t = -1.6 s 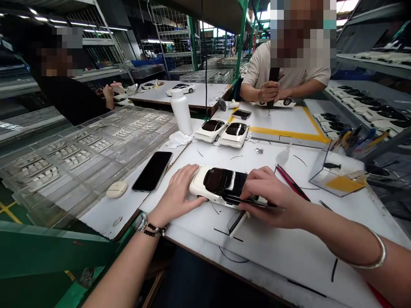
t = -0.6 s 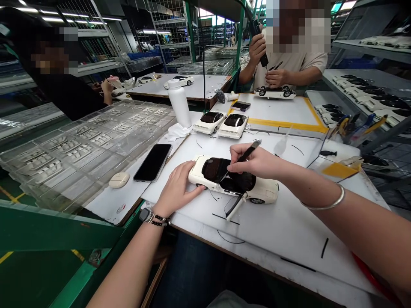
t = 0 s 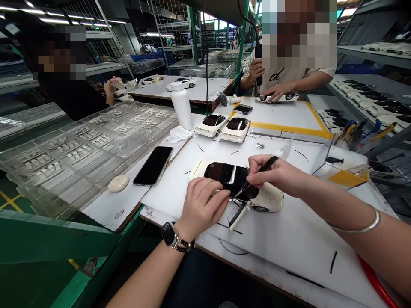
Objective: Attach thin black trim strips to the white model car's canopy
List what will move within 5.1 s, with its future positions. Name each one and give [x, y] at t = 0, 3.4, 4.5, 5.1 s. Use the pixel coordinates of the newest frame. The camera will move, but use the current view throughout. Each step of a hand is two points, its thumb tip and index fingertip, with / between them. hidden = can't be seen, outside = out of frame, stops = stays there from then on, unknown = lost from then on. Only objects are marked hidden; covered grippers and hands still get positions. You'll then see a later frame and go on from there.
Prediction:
black tweezers: [259, 174] [278, 142] [273, 177] [275, 177]
thin black trim strip: [234, 202] hidden [223, 188] [224, 188]
right hand: [246, 182]/[257, 180] [263, 141]/[276, 145] [258, 174]/[276, 178] [260, 177]/[274, 179]

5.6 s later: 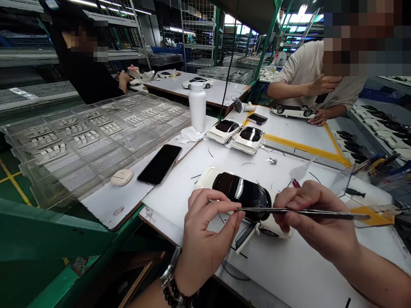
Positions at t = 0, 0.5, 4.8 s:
black tweezers: [305, 212] [303, 201] [310, 236]
thin black trim strip: [240, 210] [234, 199] [230, 216]
left hand: [239, 212]/[241, 206] [230, 208]/[232, 198] [225, 229]/[222, 251]
right hand: [287, 216]/[299, 212] [292, 201]/[303, 202] [294, 163]/[299, 164]

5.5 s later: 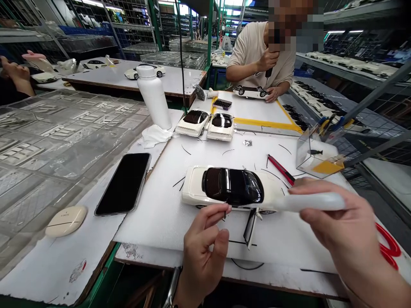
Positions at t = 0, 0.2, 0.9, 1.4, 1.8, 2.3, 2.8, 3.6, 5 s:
black tweezers: [277, 178] [277, 178] [277, 178] [277, 178] [277, 178] [277, 178] [277, 178] hidden [302, 187]
thin black trim strip: [225, 215] [225, 216] [227, 215] [227, 214] [228, 215] [228, 215] [229, 216] [228, 216] [235, 210]
small translucent glue bottle: [310, 203] [278, 207] [271, 211] [270, 214] [280, 209] [279, 144] [252, 154] stops
left hand: [222, 229]/[227, 258] [223, 230]/[227, 257] [225, 231]/[229, 257] [224, 229]/[228, 255] [225, 229]/[227, 256] [225, 229]/[227, 258] [226, 230]/[227, 257] [225, 233]/[225, 253] [235, 237]/[232, 252]
right hand: [292, 208]/[293, 196] [262, 208]/[267, 208] [257, 211]/[260, 211] [257, 215]/[260, 213] [264, 209]/[270, 210] [273, 150]/[289, 142] [275, 157]/[287, 144] unknown

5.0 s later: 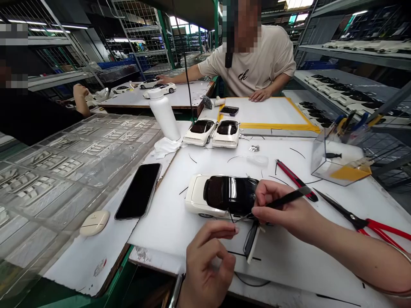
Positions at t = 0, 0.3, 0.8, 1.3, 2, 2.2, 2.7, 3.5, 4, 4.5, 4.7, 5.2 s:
white model car with black canopy: [231, 197] [236, 197] [242, 197] [240, 199] stops
black tweezers: [277, 203] [299, 215] [312, 222] [315, 226] [332, 231] [325, 231] [316, 232] [307, 226] [311, 230] [310, 231] [300, 230] [310, 232]
thin black trim strip: [232, 220] [242, 219] [245, 217] hidden hidden hidden hidden hidden hidden hidden hidden hidden
left hand: [230, 249]/[229, 264] [228, 214]/[225, 196] [229, 208]/[225, 194] stops

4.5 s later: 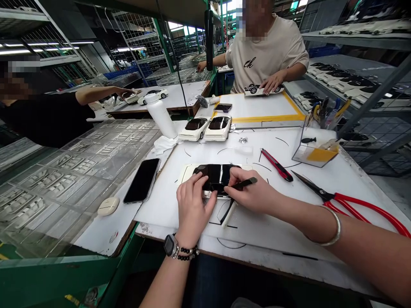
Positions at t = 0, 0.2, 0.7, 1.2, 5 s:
black tweezers: [240, 186] [235, 186] [240, 186] [241, 182] outside
left hand: [213, 191]/[208, 178] [213, 191]/[208, 178] [213, 191]/[208, 178] [212, 191]/[208, 178] [205, 192]/[199, 162]
right hand: [228, 189]/[235, 189] [228, 189]/[233, 190] [228, 189]/[234, 190] [229, 187]/[237, 187] outside

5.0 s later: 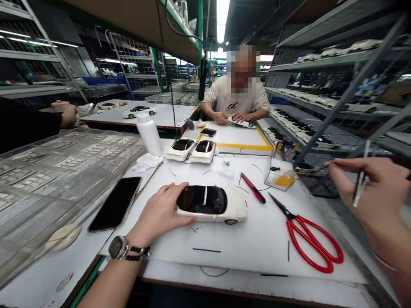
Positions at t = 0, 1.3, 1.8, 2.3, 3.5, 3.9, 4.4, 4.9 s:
white model car with black canopy: [211, 204] [234, 138] [243, 146] stops
black tweezers: [361, 175] hidden hidden hidden [257, 231] stops
small translucent glue bottle: [226, 172] hidden hidden hidden [229, 169] [239, 195] [238, 203] [240, 189]
crumpled white tissue: [148, 162] [148, 162] [148, 162] [148, 162] [148, 162] [148, 162] [141, 160] [199, 161]
left hand: [192, 215]/[187, 184] [241, 133]/[234, 132] [247, 126]/[240, 124] [229, 177]/[231, 177] [200, 151]/[199, 149] [204, 153]/[201, 151] [158, 160]/[152, 158] [197, 149]/[196, 153]

